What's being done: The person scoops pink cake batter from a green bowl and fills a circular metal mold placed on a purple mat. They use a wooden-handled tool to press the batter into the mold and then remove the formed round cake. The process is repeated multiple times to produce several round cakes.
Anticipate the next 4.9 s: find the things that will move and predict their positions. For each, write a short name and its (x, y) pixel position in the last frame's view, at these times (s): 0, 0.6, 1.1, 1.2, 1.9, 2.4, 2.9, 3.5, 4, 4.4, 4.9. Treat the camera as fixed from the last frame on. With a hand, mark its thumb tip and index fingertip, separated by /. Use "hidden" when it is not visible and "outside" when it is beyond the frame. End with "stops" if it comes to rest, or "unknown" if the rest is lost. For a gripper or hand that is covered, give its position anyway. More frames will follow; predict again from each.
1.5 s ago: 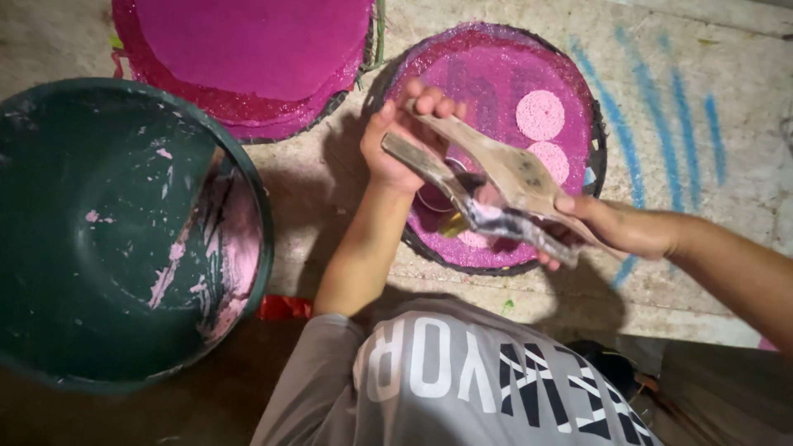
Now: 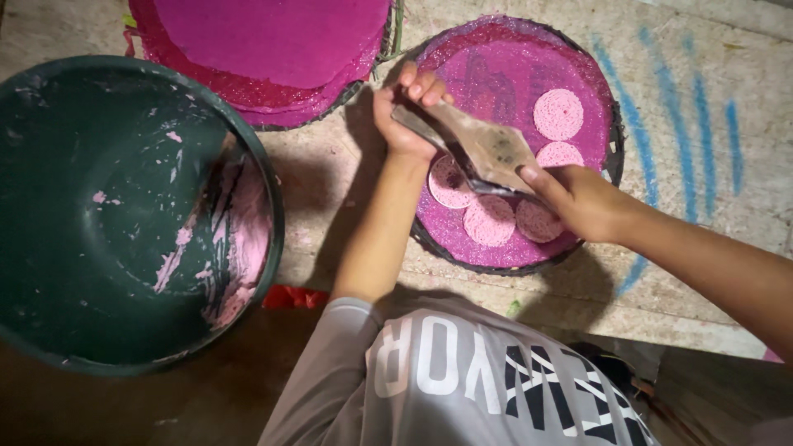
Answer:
wooden-handled press with brass nozzle: (486, 156) (472, 148) (621, 180) (639, 184) (646, 203) (491, 192) (440, 164) (441, 145) (494, 116) (384, 383) outside
thin circular ring mold: (454, 181) (454, 181) (463, 197) (465, 182) (452, 171) (434, 165) stops
round black tray lined with purple mat: (506, 145) (506, 145) (506, 145) (506, 145) (512, 166) (500, 159) stops
left hand: (389, 82)/(403, 84) (362, 65)/(413, 58) (455, 225)/(454, 147) (457, 209)/(446, 124) (444, 201)/(443, 194) (373, 109)/(436, 99) (323, 102)/(354, 120) (338, 80)/(357, 101) (430, 147)/(450, 117) (388, 369)/(392, 325) (242, 434)/(258, 401)
right hand: (523, 172)/(541, 208) (518, 182)/(509, 178) (664, 253)/(595, 207) (681, 255)/(608, 213) (683, 266)/(606, 231) (547, 198)/(535, 241) (481, 173)/(491, 197) (483, 161)/(498, 177) (550, 147)/(558, 143) (465, 428)/(457, 333) outside

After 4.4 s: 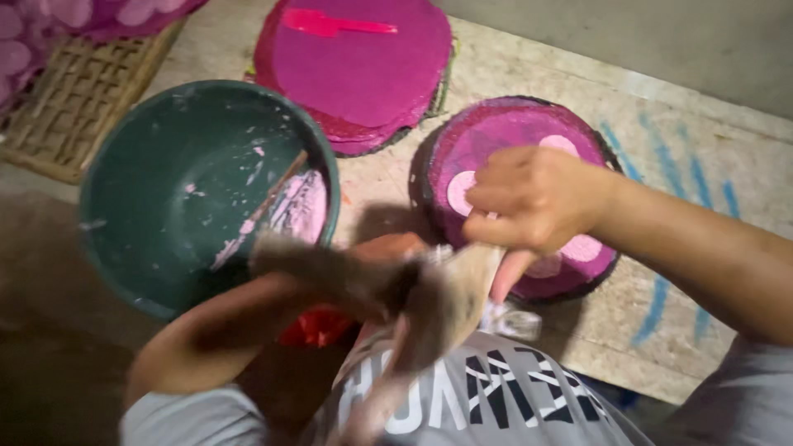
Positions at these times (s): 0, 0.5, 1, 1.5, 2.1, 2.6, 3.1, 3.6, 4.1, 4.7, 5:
wooden-handled press with brass nozzle: (421, 297) (306, 360) (164, 246) (189, 281) (187, 282) (126, 276) (220, 237) (225, 234) (200, 243) (232, 230) (191, 239)
long wooden batter spatula: (260, 211) (260, 211) (260, 211) (319, 169) (326, 225) (303, 234) (295, 184) (314, 205) (305, 216) (292, 208) (347, 168)
left hand: (420, 307)/(427, 280) (292, 339)/(308, 321) (189, 275)/(199, 262) (217, 282)/(203, 275) (224, 278)/(196, 266) (173, 270)/(132, 252) (244, 249)/(218, 223) (243, 252)/(228, 220) (218, 246)/(181, 209) (253, 244)/(240, 215) (222, 248)/(198, 216)
right hand: (486, 306)/(488, 226) (369, 356)/(394, 329) (214, 151)/(165, 122) (332, 172)/(339, 168) (332, 236)/(329, 230) (309, 239)/(303, 233) (258, 226)/(249, 219) (278, 245)/(259, 229) (251, 251)/(227, 236) (237, 244)/(224, 231) (308, 222)/(286, 206)

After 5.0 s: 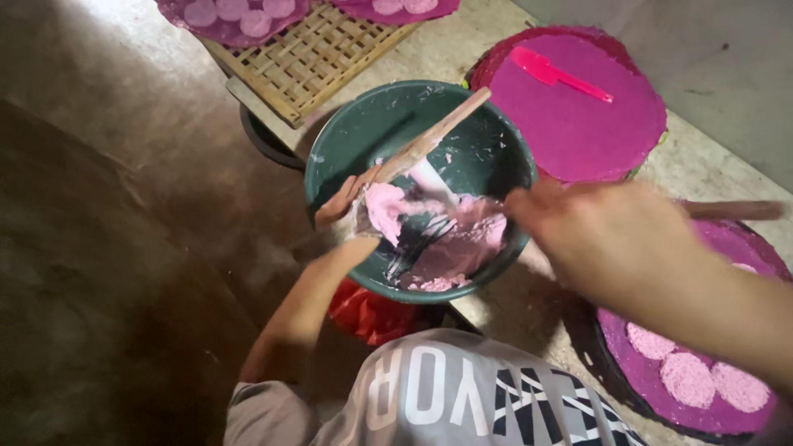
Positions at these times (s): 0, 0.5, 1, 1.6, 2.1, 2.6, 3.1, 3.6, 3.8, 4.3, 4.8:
wooden-handled press with brass nozzle: (387, 198) (404, 205) (360, 150) (347, 127) (606, 275) (653, 372) (757, 326) (704, 300) (691, 303) (699, 314) (770, 360)
long wooden batter spatula: (582, 208) (501, 215) (429, 230) (466, 225) (464, 245) stops
left hand: (406, 218)/(402, 182) (413, 223)/(411, 203) (377, 152)/(358, 123) (371, 156)/(345, 127) (527, 308)/(549, 292) (631, 386)/(648, 352) (751, 292)/outside (656, 197)/(677, 207) (648, 199)/(669, 211) (631, 215)/(659, 247) (600, 300)/(640, 271)
right hand: (546, 241)/(527, 217) (459, 240)/(453, 221) (439, 243)/(421, 205) (477, 244)/(463, 220) (722, 271)/(719, 189) (715, 418)/(776, 397) outside/(709, 370) (744, 343)/(695, 375) (729, 344)/(685, 369) (753, 358)/(695, 376) outside/(721, 373)

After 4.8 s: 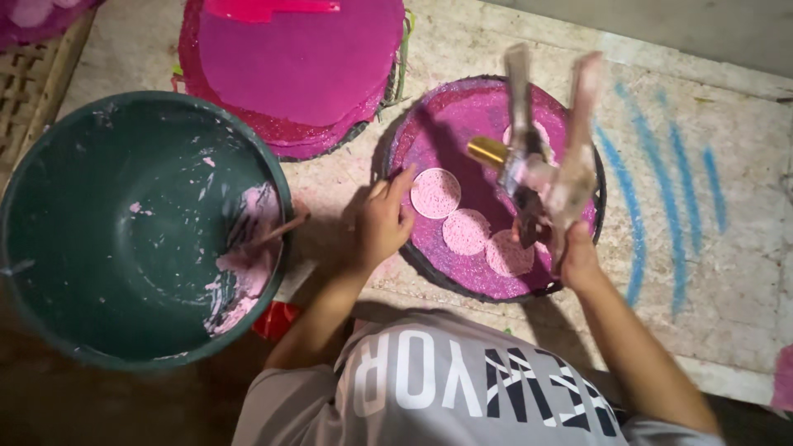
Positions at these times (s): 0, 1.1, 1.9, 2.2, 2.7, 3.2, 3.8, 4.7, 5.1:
wooden-handled press with brass nozzle: (543, 176) (673, 275) (559, 233) (536, 189) (534, 188) (515, 181) (530, 179) (687, 247) (708, 268)
thin circular ring mold: (435, 193) (500, 188) (503, 204) (503, 204) (503, 204) (503, 204) (503, 204) (519, 203) (517, 196)
left hand: (404, 205)/(410, 161) (487, 215)/(511, 151) (460, 132)/(538, 105) (444, 107)/(463, 114) (446, 120)/(463, 122) (442, 98)/(451, 105) (458, 100)/(470, 107) (511, 227)/(527, 226) (514, 212)/(520, 212)
right hand: (585, 227)/(525, 206) (701, 351)/(628, 284) (607, 253)/(569, 285) (585, 201)/(577, 258) (571, 201)/(586, 255) (548, 201)/(549, 239) (562, 199)/(573, 240) (716, 313)/(647, 267) (729, 327)/(658, 283)

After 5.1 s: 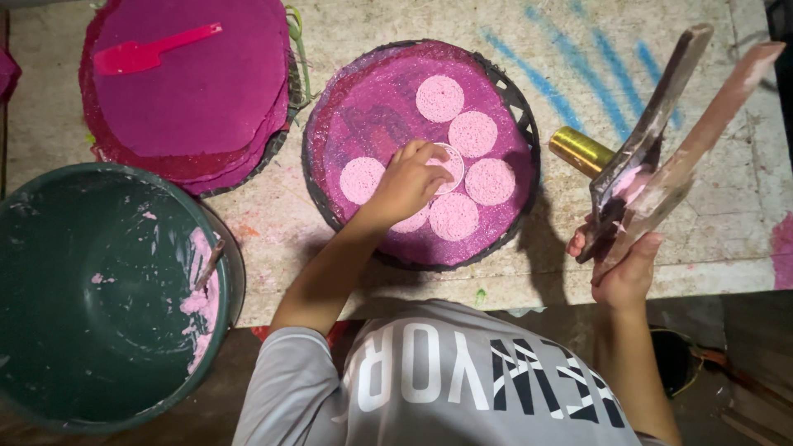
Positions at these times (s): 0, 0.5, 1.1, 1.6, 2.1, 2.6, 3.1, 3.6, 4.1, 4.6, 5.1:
wooden-handled press with brass nozzle: (637, 186) (630, 185) (630, 190) (619, 186) (542, 155) (389, 129) (388, 129) (376, 134) (341, 82) outside outside
thin circular ring mold: (441, 167) (438, 168) (436, 174) (397, 137) (390, 146) (366, 151) stops
left hand: (443, 183)/(449, 182) (424, 197)/(445, 190) (432, 206)/(435, 133) (401, 168)/(391, 105) (390, 175)/(388, 141) (285, 87)/(304, 99) (303, 97)/(316, 110) (295, 95)/(305, 109) (363, 137)/(338, 91) (251, 410)/(271, 414) outside/(121, 444)
right hand: (666, 242)/(599, 213) (658, 244)/(591, 212) (659, 247)/(589, 224) (651, 244)/(578, 221) (580, 199)/(525, 208) (425, 119)/(459, 160) (419, 126)/(447, 148) (408, 132)/(426, 151) (402, 117)/(421, 95) (254, 443)/(287, 389) (116, 324)/(95, 297)

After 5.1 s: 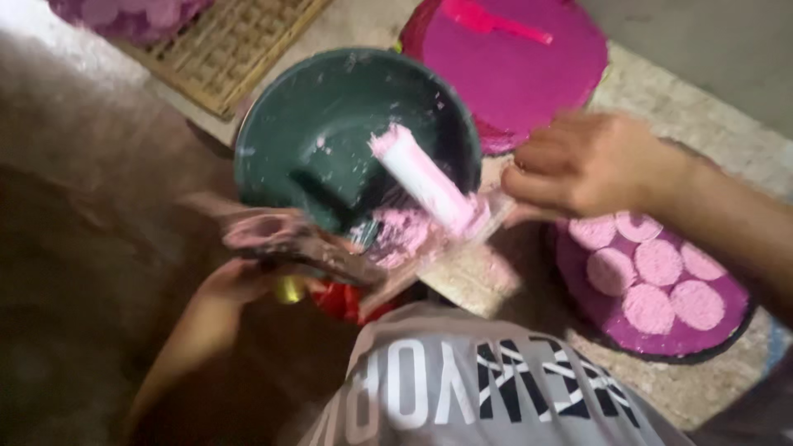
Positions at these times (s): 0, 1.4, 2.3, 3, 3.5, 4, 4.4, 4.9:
wooden-handled press with brass nozzle: (372, 254) (290, 187) (360, 188) (358, 211) (346, 180) (331, 190) (318, 196) (275, 168)
long wooden batter spatula: hidden (426, 204) (478, 175) (446, 214) (427, 170) (464, 146) (497, 160) (438, 169)
left hand: (374, 287)/(392, 279) (305, 182)/(282, 156) (370, 213)/(366, 185) (375, 210)/(370, 193) (367, 198)/(356, 163) (357, 198)/(345, 184) (350, 195)/(347, 178) (302, 170)/(291, 156)
right hand: (502, 200)/(519, 174) (439, 216)/(435, 216) (457, 209)/(435, 194) (411, 227)/(395, 208) (379, 183)/(377, 171) (424, 180)/(404, 166) (461, 194)/(439, 179) (444, 194)/(408, 159)

